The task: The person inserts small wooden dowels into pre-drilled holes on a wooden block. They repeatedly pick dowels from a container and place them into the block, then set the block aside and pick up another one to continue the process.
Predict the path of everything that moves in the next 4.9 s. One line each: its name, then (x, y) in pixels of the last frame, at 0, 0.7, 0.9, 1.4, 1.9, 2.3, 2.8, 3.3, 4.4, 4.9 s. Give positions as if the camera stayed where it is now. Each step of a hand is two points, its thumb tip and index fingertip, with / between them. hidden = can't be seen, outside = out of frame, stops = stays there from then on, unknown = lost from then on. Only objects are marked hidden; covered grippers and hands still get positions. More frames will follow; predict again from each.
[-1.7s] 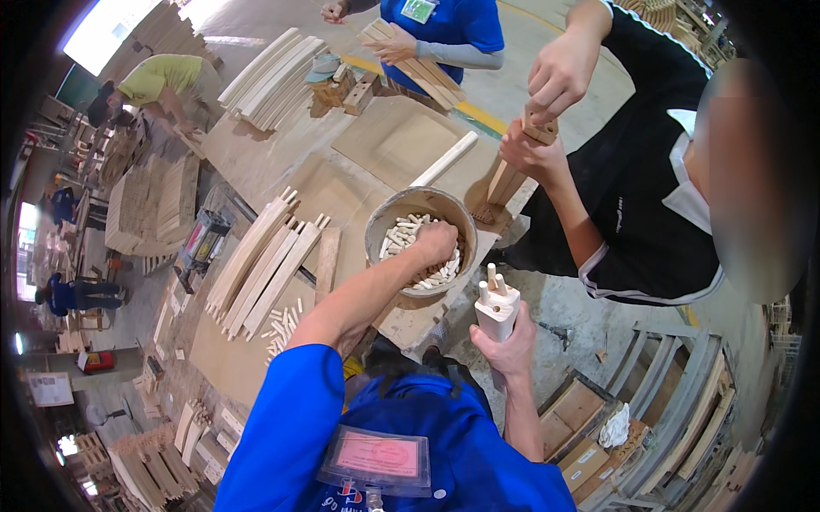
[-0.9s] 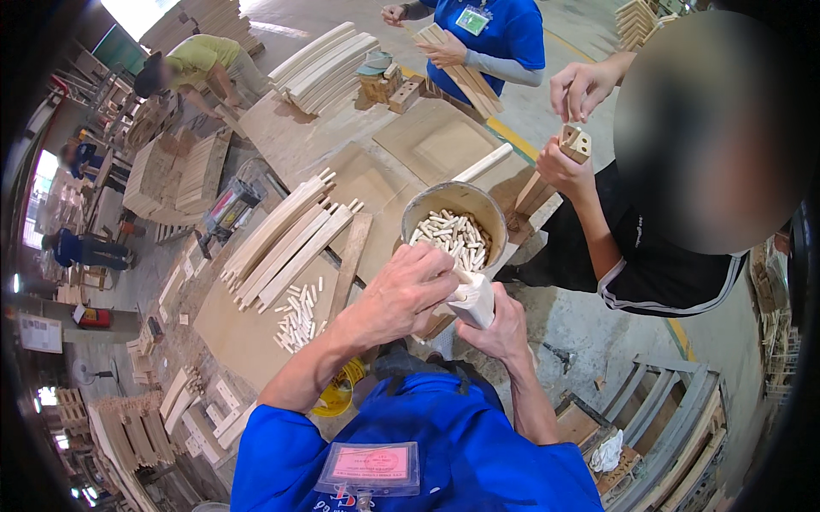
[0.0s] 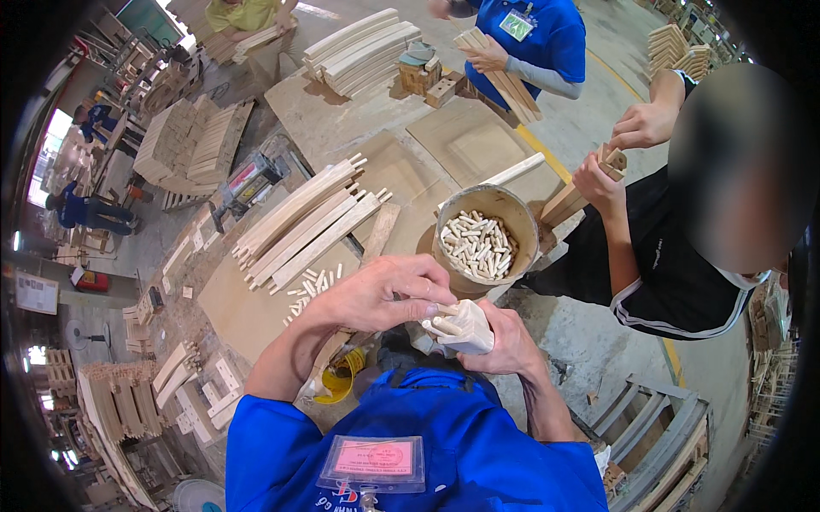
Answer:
pair of curved wooden blocks with dowels: (466, 329) (465, 333) (461, 324) (444, 298) (310, 284) (312, 242) (336, 253) stops
wooden hammering stick: (377, 243) (377, 243) (378, 249) (264, 254) (239, 284) (244, 338) (350, 312) (370, 285) stops
curved wooden block with drilled holes: (502, 177) (502, 177) (502, 177) (502, 177) (502, 177) (502, 177) (511, 182) (436, 193) (483, 357) (461, 292)
curved wooden block with drilled holes: hidden hidden hidden hidden hidden hidden hidden hidden (487, 184) (401, 174)
left hand: (434, 315)/(452, 302) (400, 287)/(393, 259) (381, 273)/(359, 257) (319, 299)/(309, 275) (239, 334)/(233, 321) (263, 333)/(259, 330) (355, 346)/(343, 332) (377, 275)/(368, 266) (451, 194)/(451, 185) (349, 178)/(358, 164)
right hand: (463, 356)/(466, 316) (457, 361)/(457, 318) (455, 351)/(457, 309) (433, 322)/(440, 283) (301, 306)/(293, 269) (294, 268)/(277, 253) (477, 211)/(474, 205) (430, 190)/(429, 185) (441, 376)/(473, 303) (421, 318)/(455, 259)

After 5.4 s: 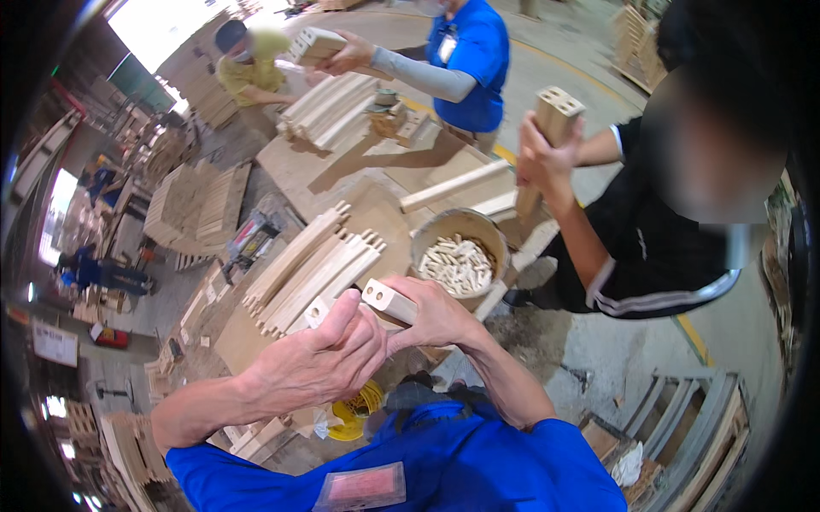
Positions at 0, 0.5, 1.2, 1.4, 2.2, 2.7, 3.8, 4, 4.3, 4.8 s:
curved wooden block with drilled holes: (395, 305) (554, 329) (548, 316) (563, 318) (541, 315) (497, 318) (510, 315) (511, 321) (497, 327) (493, 326)
curved wooden block with drilled holes: (320, 314) (529, 297) (515, 320) (545, 334) (537, 334) (505, 340) (509, 340) (508, 346) (494, 347) (487, 349)
small wooden dowel: hidden hidden hidden hidden (472, 250) (479, 314) (485, 316) (481, 323) hidden hidden
left hand: (345, 346)/(363, 319) (485, 324)/(507, 267) (508, 358)/(514, 324) (519, 355)/(524, 321) (469, 250)/(471, 245) (474, 318)/(478, 311) (438, 262)/(436, 259) (459, 257)/(462, 258) (478, 316)/(480, 313) (467, 331)/(463, 327)
right hand: (383, 353)/(375, 285) (505, 340)/(525, 301) (505, 349)/(540, 288) (507, 338)/(543, 302) (513, 347)/(533, 305) (489, 356)/(495, 307) (494, 353)/(509, 311) (496, 358)/(511, 314) (489, 359)/(496, 313) (479, 363)/(484, 317)

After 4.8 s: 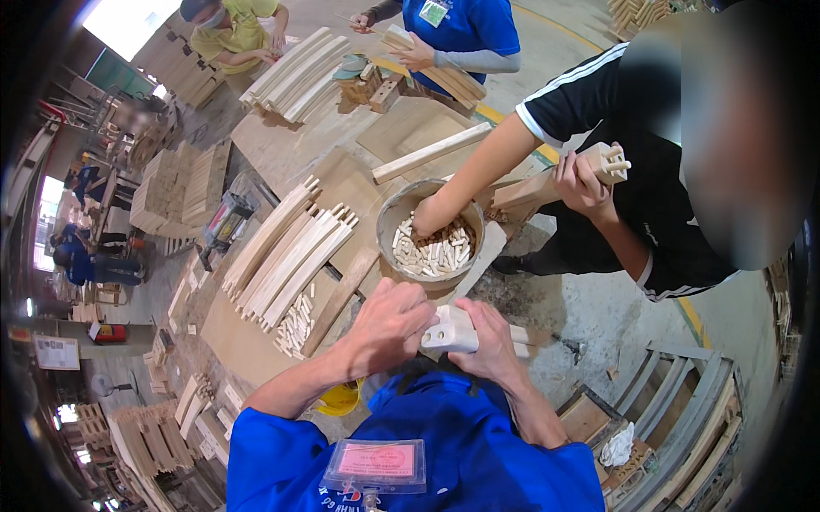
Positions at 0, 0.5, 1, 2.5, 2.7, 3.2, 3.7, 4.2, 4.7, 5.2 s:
wooden hammering stick: (341, 298) (341, 298) (341, 298) (341, 298) (341, 298) (341, 298) (341, 298) (341, 298) (344, 289) (269, 258)
curved wooden block with drilled holes: (464, 319) (460, 313) (474, 316) (471, 308) (490, 314) (489, 327) (456, 312) (443, 320) (435, 310) (441, 303)
curved wooden block with drilled holes: (461, 338) (462, 329) (472, 331) (466, 322) (487, 328) (481, 338) (448, 324) (436, 334) (433, 323) (442, 316)
left hand: (434, 324)/(429, 319) (427, 256)/(427, 255) (426, 241)/(426, 234) (426, 279)/(428, 281) (431, 266)/(428, 266) (431, 252)/(435, 249) (414, 317)/(419, 308) (388, 324)/(400, 313) (358, 305)/(342, 295) (297, 291)/(288, 273)
right hand: (454, 351)/(457, 303) (456, 347)/(464, 300) (468, 347)/(479, 300) (466, 336)/(477, 295) (479, 340)/(493, 300) (477, 350)/(494, 308) (451, 336)/(454, 293) (433, 344)/(430, 297) (427, 337)/(426, 293) (432, 330)/(428, 289)

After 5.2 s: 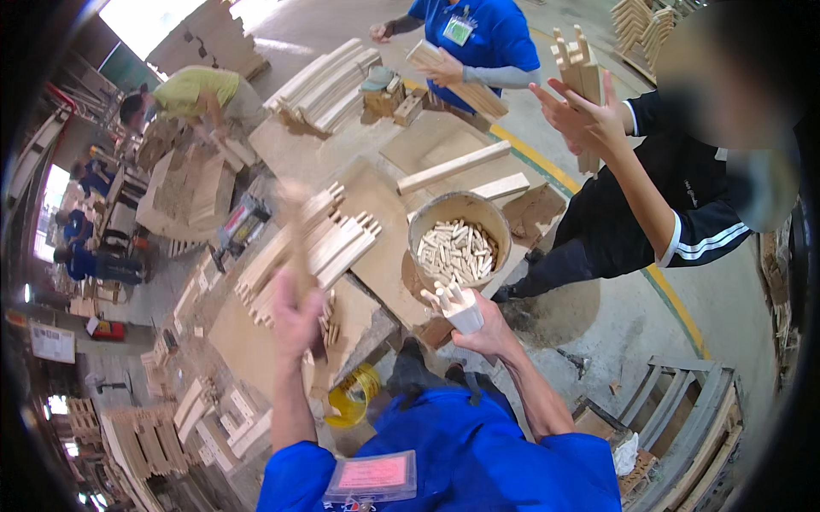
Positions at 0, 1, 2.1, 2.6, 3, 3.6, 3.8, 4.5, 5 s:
wooden hammering stick: (300, 256) (366, 288) (365, 295) stops
curved wooden block with drilled holes: (465, 307) (551, 334) (554, 326) (526, 311) (490, 317) (496, 322) (493, 316) (509, 328) (491, 334)
curved wooden block with drilled holes: (465, 320) (549, 351) (540, 340) (518, 330) (486, 337) (493, 338) (487, 330) (503, 341) (485, 348)
small wooden dowel: hidden hidden hidden hidden (484, 311) (470, 299) (466, 295) (460, 305) hidden
left hand: (325, 292)/(314, 275) (373, 296)/(356, 281) (482, 292)/(489, 265) (442, 247)/(444, 243) (472, 307)/(475, 300) (454, 318)/(455, 311) (470, 295)/(469, 288) (468, 280)/(470, 277) (452, 327)/(454, 316)
right hand: (455, 334)/(452, 294) (597, 332)/(605, 317) (518, 346)/(545, 314) (495, 337)/(518, 302) (473, 344)/(489, 306) (473, 347)/(479, 312) (476, 336)/(489, 304) (475, 343)/(488, 306) (465, 357)/(470, 318)

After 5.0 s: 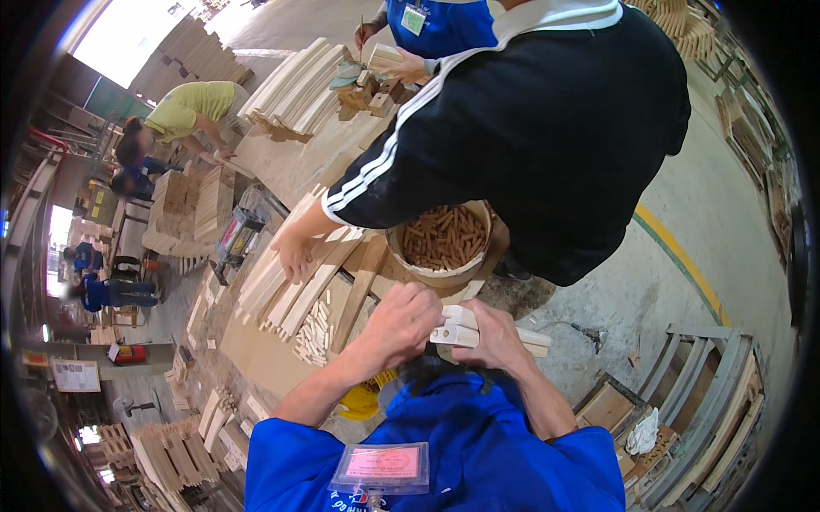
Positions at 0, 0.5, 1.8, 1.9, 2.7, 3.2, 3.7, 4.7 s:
curved wooden block with drilled holes: (482, 324) (486, 311) (482, 305) (485, 303) (503, 281) (515, 303) (496, 300) (427, 294)
curved wooden block with drilled holes: (477, 339) (479, 326) (473, 318) (475, 315) (496, 299) (505, 319) (485, 314) (422, 310)
small wooden dowel: hidden hidden hidden hidden hidden hidden (445, 271) (401, 298)
left hand: (435, 322)/(435, 311) (441, 300)/(441, 291) (443, 304)/(442, 300) (442, 302)/(441, 299) (433, 262)/(434, 261) (445, 260)/(442, 260) (427, 274)/(436, 264) (400, 303)/(394, 284)
right hand: (457, 349)/(459, 309) (461, 347)/(465, 310) (462, 324)/(477, 291) (463, 326)/(478, 292) (481, 319)/(499, 286) (482, 327)/(506, 299) (475, 322)/(493, 289) (428, 324)/(436, 286)

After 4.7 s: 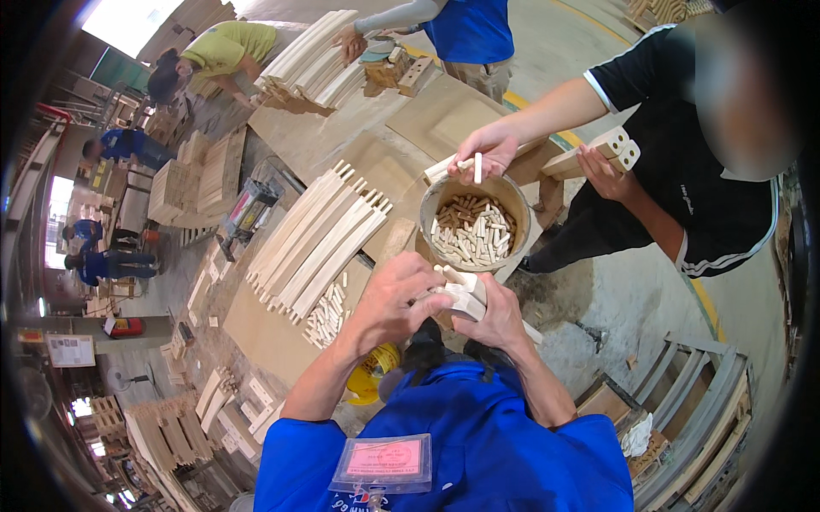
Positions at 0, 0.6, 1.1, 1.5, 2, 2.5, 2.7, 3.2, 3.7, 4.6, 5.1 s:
wooden hammering stick: (395, 246) (382, 264) (376, 292) (285, 300) (265, 384) (292, 350) stops
curved wooden block with drilled holes: (477, 292) (480, 290) (441, 296) (350, 298) (268, 230) (282, 227) stops
curved wooden block with drilled holes: (466, 306) (475, 307) (436, 308) (358, 314) (279, 235) (293, 234) stops
left hand: (437, 296)/(433, 275) (389, 283)/(369, 275) (333, 339)/(321, 321) (270, 342)/(259, 329) (292, 393)/(288, 393) (309, 360)/(290, 359) (317, 333)/(309, 328) (332, 316)/(315, 312) (325, 310)/(308, 304) (341, 310)/(326, 292) (356, 328)/(330, 296)
right hand: (457, 317)/(468, 278) (460, 319)/(474, 276) (427, 326)/(435, 278) (355, 332)/(353, 289) (267, 274)/(255, 254) (295, 266)/(273, 238) (326, 251)/(318, 231) (352, 291)/(350, 268) (341, 301)/(341, 267) (342, 305)/(329, 286) (343, 310)/(335, 294)

